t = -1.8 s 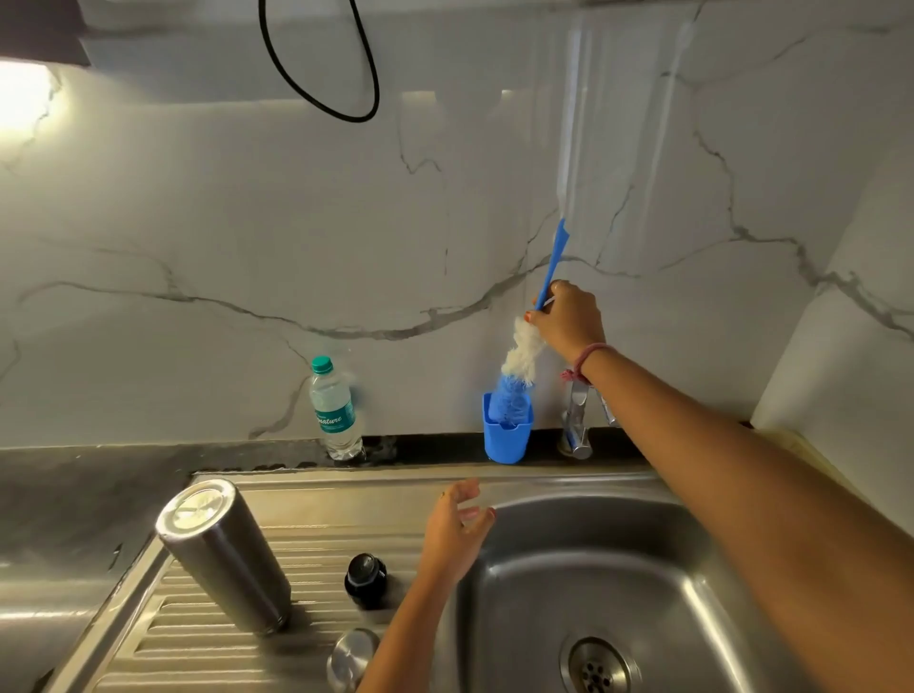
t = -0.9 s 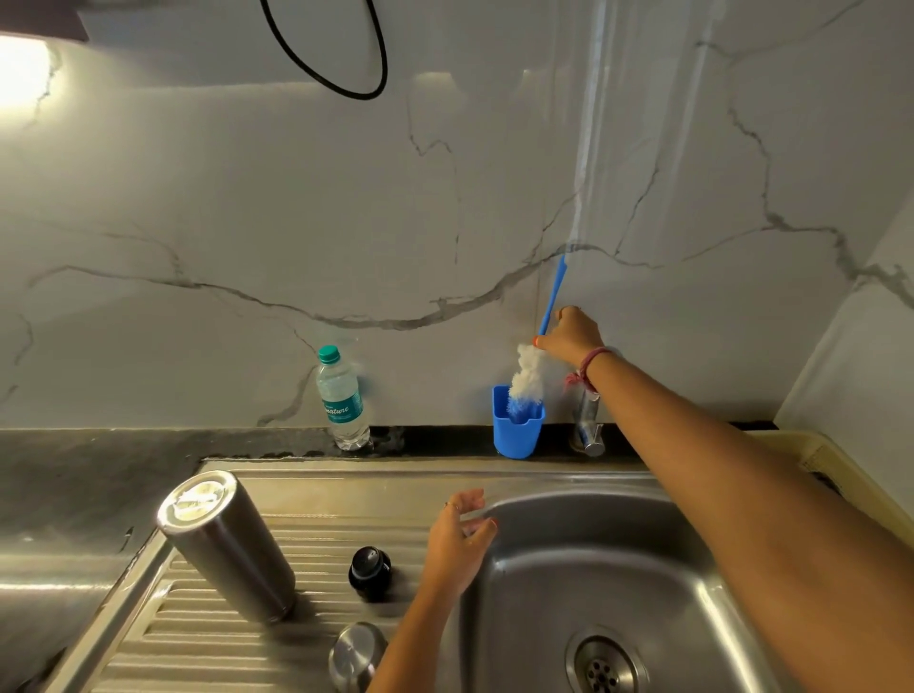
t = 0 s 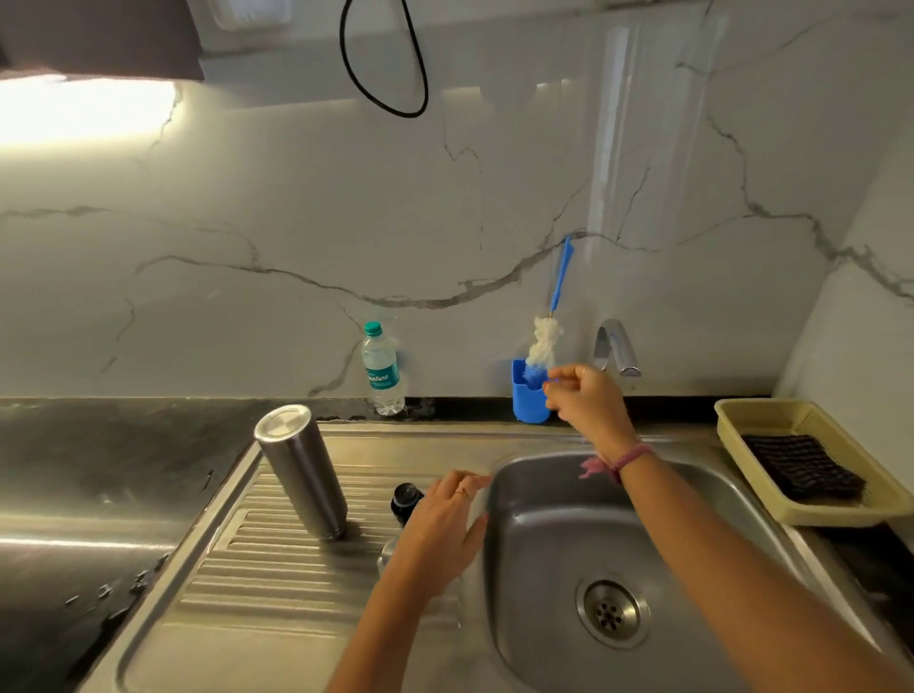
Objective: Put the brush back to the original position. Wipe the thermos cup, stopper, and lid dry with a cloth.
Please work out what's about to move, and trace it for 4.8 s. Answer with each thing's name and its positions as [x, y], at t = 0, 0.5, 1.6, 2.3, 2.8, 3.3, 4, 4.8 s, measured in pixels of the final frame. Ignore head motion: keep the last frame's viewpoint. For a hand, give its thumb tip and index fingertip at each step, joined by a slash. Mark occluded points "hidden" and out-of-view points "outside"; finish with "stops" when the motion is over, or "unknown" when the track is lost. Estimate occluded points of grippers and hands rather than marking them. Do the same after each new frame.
stainless steel thermos body: [304, 474] [304, 474] [400, 413] [590, 503] [613, 517] [619, 516] [615, 515] [588, 538]
dark striped cloth: [804, 467] [804, 467] [804, 467] [804, 467] [804, 467] [784, 459] [806, 419] [655, 439]
left hand: [489, 507]/[490, 464] [360, 458]/[357, 417] [406, 376]/[360, 341] [557, 461]/[519, 463] [578, 477]/[554, 491] [589, 475]/[566, 488] [611, 472]/[580, 459] [628, 526]/[591, 464]
right hand: [546, 382]/[550, 372] [483, 481]/[487, 471] [543, 513]/[540, 505] [769, 519]/[762, 508] [827, 457]/[818, 468] [818, 459]/[804, 468] [815, 385]/[803, 405] [659, 436]/[656, 437]

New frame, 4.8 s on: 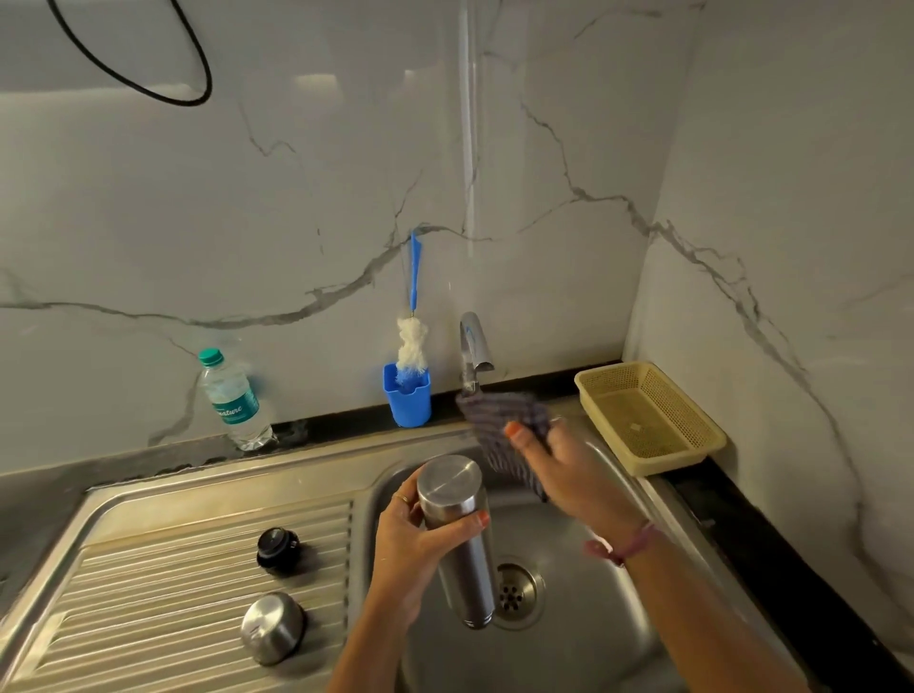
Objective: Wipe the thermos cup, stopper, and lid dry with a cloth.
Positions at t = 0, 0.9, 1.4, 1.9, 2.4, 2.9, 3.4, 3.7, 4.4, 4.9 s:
stainless steel thermos body: [463, 544] [463, 554] [465, 553] [465, 534] [447, 497] [446, 495] [433, 502] [433, 511] [410, 517] [412, 535]
dark striped cloth: [507, 434] [445, 463] [445, 472] [484, 484] [458, 485] [465, 495] [459, 506] [501, 545] [480, 549] [385, 473]
left hand: [490, 529]/[454, 470] [485, 525]/[461, 483] [482, 526]/[459, 487] [465, 502]/[445, 472] [432, 461]/[418, 438] [414, 472]/[415, 441] [397, 484]/[405, 455] [379, 497]/[394, 450] [355, 469]/[366, 469] [374, 458]/[401, 444]
right hand: [509, 432]/[507, 433] [441, 487]/[428, 454] [439, 500]/[425, 465] [496, 467]/[464, 464] [447, 501]/[476, 441] [472, 483]/[472, 446] [425, 535]/[459, 459] [459, 604]/[498, 489] [442, 595]/[480, 492] [367, 464]/[390, 429]

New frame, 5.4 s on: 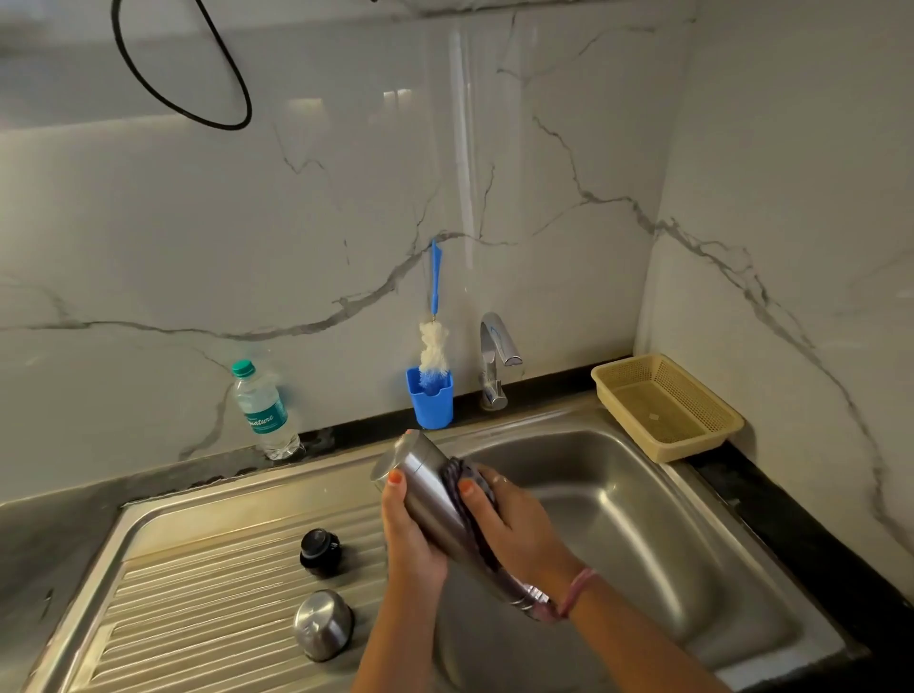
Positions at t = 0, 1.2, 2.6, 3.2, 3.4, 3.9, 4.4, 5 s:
stainless steel thermos body: [457, 519] [436, 493] [453, 486] [438, 483] [465, 510] [449, 493] [470, 513] [446, 497]
dark striped cloth: [471, 500] [493, 524] [514, 532] [472, 499] [445, 447] [492, 510] [449, 438] [521, 551]
left hand: [410, 462]/[430, 452] [392, 459]/[409, 429] [422, 417]/[414, 429] [394, 431]/[401, 435] [435, 431]/[437, 425] [425, 427]/[412, 431] [440, 442]/[443, 434] [388, 435]/[406, 433]
right hand: [460, 481]/[449, 475] [484, 507]/[471, 482] [478, 569]/[505, 487] [443, 520]/[470, 445] [435, 432]/[441, 399] [482, 487]/[465, 479] [436, 414]/[431, 415] [503, 530]/[502, 518]

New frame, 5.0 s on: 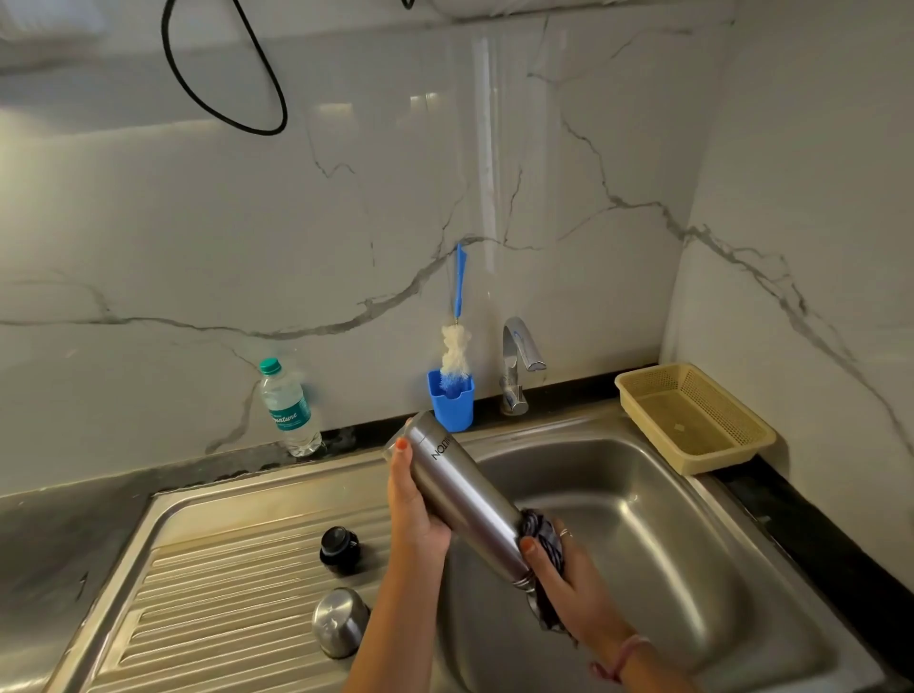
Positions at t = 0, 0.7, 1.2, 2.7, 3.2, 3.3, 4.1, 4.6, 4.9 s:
stainless steel thermos body: [467, 502] [472, 492] [480, 520] [463, 491] [471, 494] [487, 512] [500, 511] [481, 499] [488, 487]
dark striped cloth: [543, 560] [527, 530] [466, 463] [541, 560] [523, 533] [511, 490] [517, 480] [562, 559] [560, 530]
left hand: [412, 437]/[429, 435] [428, 430]/[422, 432] [454, 431]/[463, 428] [409, 416]/[445, 400] [442, 426]/[439, 437] [461, 435]/[459, 440] [473, 446]/[481, 434] [436, 439]/[467, 424] [468, 423]/[436, 432]
right hand: [525, 537]/[523, 525] [488, 568]/[512, 492] [468, 438]/[466, 410] [493, 595]/[515, 517] [496, 540]/[511, 478] [486, 495]/[499, 448] [493, 476]/[502, 434] [514, 597]/[531, 517] [526, 565]/[545, 489]

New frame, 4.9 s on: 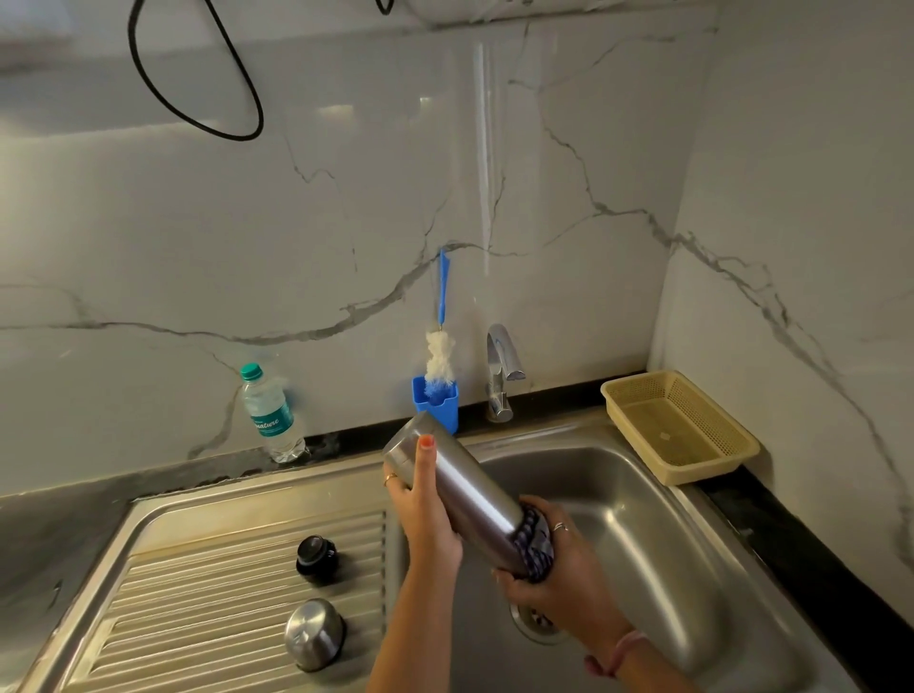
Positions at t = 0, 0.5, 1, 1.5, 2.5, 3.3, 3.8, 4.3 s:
stainless steel thermos body: [461, 499] [499, 535] [448, 501] [492, 534] [434, 487] [443, 509] [463, 520] [436, 499]
dark striped cloth: [533, 543] [472, 440] [521, 540] [480, 460] [499, 518] [512, 559] [448, 447] [519, 540]
left hand: [440, 434]/[412, 442] [473, 460]/[467, 462] [403, 456]/[429, 442] [467, 455]/[469, 459] [398, 443]/[387, 457] [395, 447]/[411, 434] [442, 444]/[458, 435] [381, 451]/[411, 419]
right hand: [497, 579]/[519, 501] [463, 415]/[454, 421] [502, 524]/[501, 498] [468, 434]/[469, 428] [466, 543]/[491, 469] [497, 501]/[479, 522] [427, 425]/[441, 411] [475, 596]/[488, 508]

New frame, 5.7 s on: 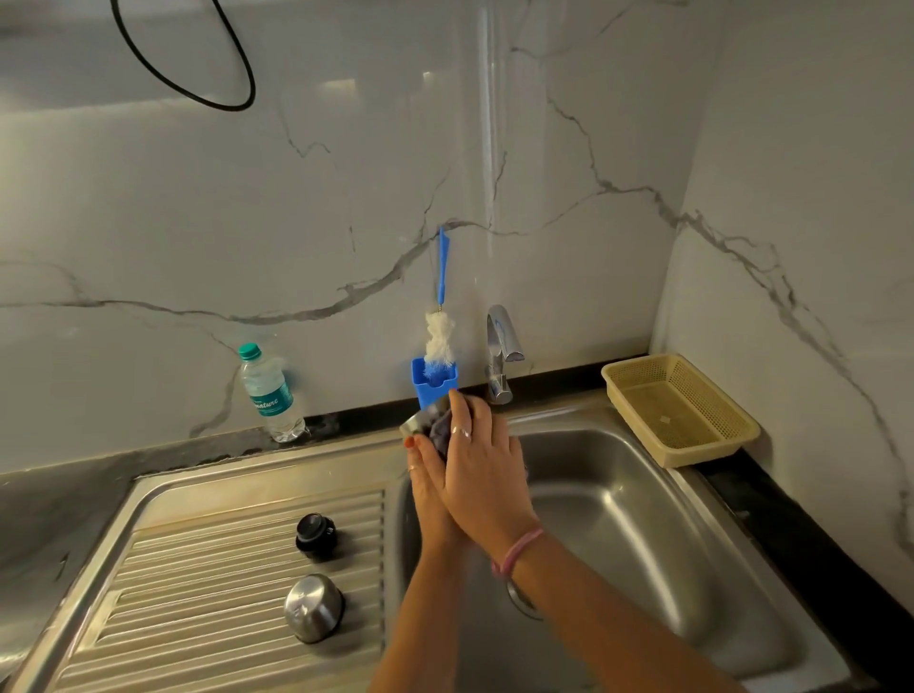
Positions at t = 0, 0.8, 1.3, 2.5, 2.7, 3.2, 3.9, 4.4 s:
stainless steel thermos body: [468, 483] [432, 441] [434, 444] [435, 429] [429, 438] [413, 424] [393, 435] [387, 438]
dark striped cloth: [441, 433] [520, 478] [519, 484] [534, 548] [518, 574] [490, 560] [468, 513] [454, 582]
left hand: [429, 426]/[442, 431] [411, 397]/[406, 416] [408, 389]/[406, 415] [455, 405]/[430, 396] [430, 416]/[438, 399] [410, 404]/[422, 388] [401, 413]/[390, 401] [359, 432]/[372, 389]
right hand: [421, 437]/[454, 396] [506, 432]/[502, 463] [495, 510]/[511, 437] [482, 540]/[486, 482] [477, 556]/[466, 514] [446, 544]/[448, 499] [427, 548]/[448, 475] [417, 575]/[412, 532]

